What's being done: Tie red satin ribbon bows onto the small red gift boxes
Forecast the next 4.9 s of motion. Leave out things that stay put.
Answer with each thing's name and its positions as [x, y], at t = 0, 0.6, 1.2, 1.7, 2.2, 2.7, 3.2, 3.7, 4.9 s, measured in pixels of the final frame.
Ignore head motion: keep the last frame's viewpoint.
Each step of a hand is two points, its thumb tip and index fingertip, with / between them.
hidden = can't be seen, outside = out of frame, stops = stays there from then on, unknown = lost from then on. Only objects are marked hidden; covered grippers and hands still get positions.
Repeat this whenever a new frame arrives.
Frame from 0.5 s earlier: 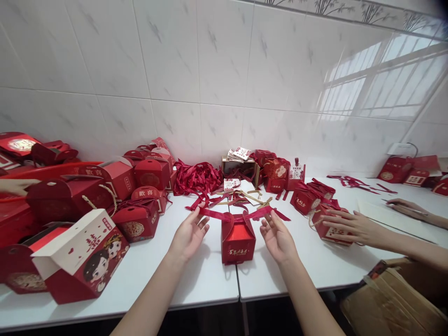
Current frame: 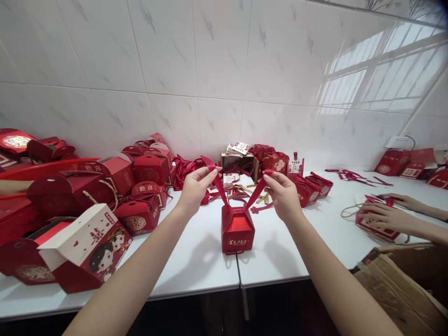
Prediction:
small red gift box with cord handle: [237, 231] [237, 231] [237, 231] [237, 231] [237, 231] [237, 231] [237, 231] [237, 231] [222, 213]
red satin bow ribbon: [237, 201] [239, 188] [240, 167] [233, 183] [237, 186] [235, 216] [235, 213] [234, 218] [220, 201]
left hand: [220, 170]/[220, 168] [229, 160]/[232, 159] [243, 167]/[238, 155] [234, 176]/[236, 166] [220, 177]/[219, 168] [206, 222]/[204, 218] [227, 219]/[219, 215] [218, 222]/[213, 225] [216, 207]/[224, 202]
right hand: [264, 177]/[265, 173] [260, 158]/[259, 158] [245, 169]/[242, 165] [246, 183]/[236, 186] [268, 177]/[263, 178] [283, 223]/[278, 221] [258, 212]/[251, 213] [256, 216]/[267, 224] [225, 205]/[225, 207]

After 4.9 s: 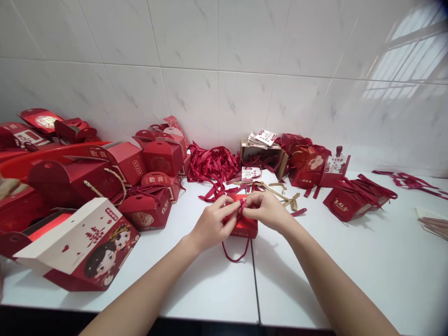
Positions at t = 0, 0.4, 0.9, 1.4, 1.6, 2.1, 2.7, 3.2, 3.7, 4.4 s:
small red gift box with cord handle: [242, 220] [234, 221] [235, 232] [238, 233] [236, 232] [238, 229] [238, 227] [342, 234] [370, 224] [370, 224]
red satin bow ribbon: [240, 205] [236, 207] [238, 215] [240, 211] [238, 211] [238, 209] [239, 208] [352, 217] [377, 209] [377, 209]
long red satin ribbon: hidden hidden hidden hidden hidden hidden hidden [215, 195] [213, 196] [222, 229]
left hand: [234, 214]/[245, 207] [230, 210]/[239, 209] [219, 211]/[221, 214] [235, 209]/[229, 219] [231, 205]/[223, 218] [230, 211]/[218, 218] [229, 208]/[219, 218] [239, 224]/[243, 216] [227, 213]/[224, 209] [256, 278]/[270, 270]
right hand: [246, 212]/[246, 216] [243, 217]/[247, 212] [254, 218]/[256, 218] [255, 211]/[258, 213] [257, 211]/[259, 216] [261, 209]/[265, 215] [254, 225]/[251, 206] [352, 248]/[402, 234] [325, 255]/[346, 242] [267, 263]/[248, 260]

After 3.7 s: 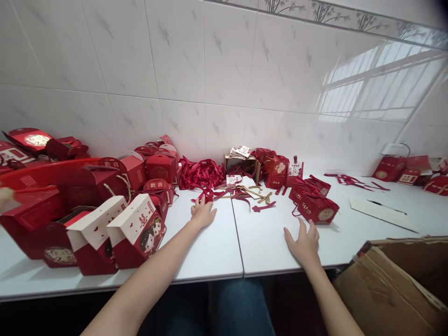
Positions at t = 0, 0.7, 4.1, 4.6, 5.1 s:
red and cream cartoon couple box: [99, 238] [99, 238] hidden hidden [209, 181]
long red satin ribbon: [204, 197] [214, 210] [257, 222] stops
left hand: [216, 210]/[213, 207] [238, 235]/[246, 228] unknown
right hand: [286, 227]/[299, 218] [243, 221]/[232, 225] [274, 188]/[274, 188] [264, 191]/[257, 186] [259, 182]/[257, 181]

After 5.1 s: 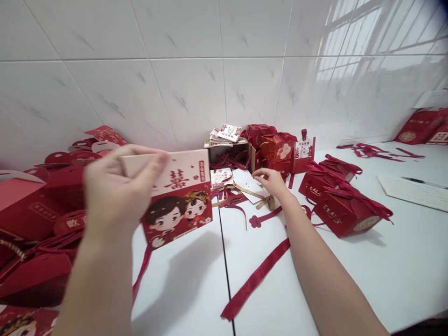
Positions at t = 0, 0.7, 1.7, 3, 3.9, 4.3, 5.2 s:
red and cream cartoon couple box: [174, 196] [180, 212] [189, 210] [183, 198] [217, 187] [219, 194] [199, 203]
gold ribbon strap: [260, 179] [216, 207] [207, 200] [210, 188] [197, 176] [151, 165] [169, 201]
left hand: [155, 156]/[145, 152] [190, 172]/[196, 166] [181, 202]/[180, 173] [174, 171]/[178, 178] [191, 180]/[184, 180] [86, 166]/[41, 131] [178, 190]/[193, 178]
right hand: [256, 180]/[252, 179] [221, 176]/[225, 175] [202, 177]/[203, 177] [206, 174]/[205, 170] [224, 167]/[239, 159] [223, 177]/[234, 169] [212, 205]/[213, 205]

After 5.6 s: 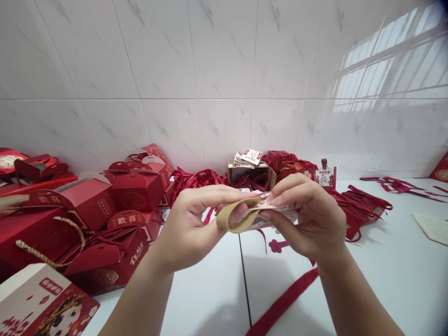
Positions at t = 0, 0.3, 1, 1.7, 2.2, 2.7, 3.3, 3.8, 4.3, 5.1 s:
red and cream cartoon couple box: [260, 211] [254, 212] [259, 205] [257, 202] [248, 207] [254, 214] [292, 212] [338, 209] stops
red and cream cartoon couple box: [43, 303] [43, 303] [43, 303] [43, 303] [43, 303] [43, 303] [43, 303] [43, 303] [143, 289] [241, 231]
gold ribbon strap: [232, 216] [237, 221] [232, 214] [229, 215] [227, 188] [237, 175] hidden hidden hidden [331, 182]
left hand: [249, 209]/[263, 203] [249, 219]/[259, 208] [251, 213]/[261, 211] [255, 216]/[264, 212] [247, 201]/[230, 175] [235, 182]/[216, 164] [201, 173]/[170, 146] unknown
right hand: [266, 213]/[276, 210] [267, 211]/[280, 208] [266, 214]/[281, 223] [264, 214]/[276, 223] [259, 205]/[273, 208] [270, 187]/[269, 186] unknown

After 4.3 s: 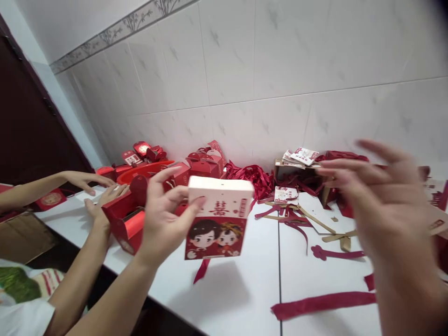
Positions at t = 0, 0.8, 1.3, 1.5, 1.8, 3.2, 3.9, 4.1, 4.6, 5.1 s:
red and cream cartoon couple box: [217, 219] [278, 205] [235, 184] [239, 187] [244, 191] [280, 228] [270, 202] [271, 200] [276, 201] [276, 200]
gold ribbon strap: [316, 221] [316, 221] [316, 221] [316, 221] [316, 221] [315, 210] [343, 198] [308, 224] [291, 208] [290, 207]
left hand: [205, 200]/[181, 173] [273, 174]/[269, 172] [235, 158]/[230, 160] unknown
right hand: [341, 187]/[362, 157] [302, 179]/[309, 180] [341, 162]/[339, 156] [341, 191]/[335, 189] [318, 200]/[315, 195] [317, 198]/[304, 203] [357, 179]/[364, 170] [317, 190]/[318, 187] [293, 191]/[291, 189] [295, 189]/[294, 187]

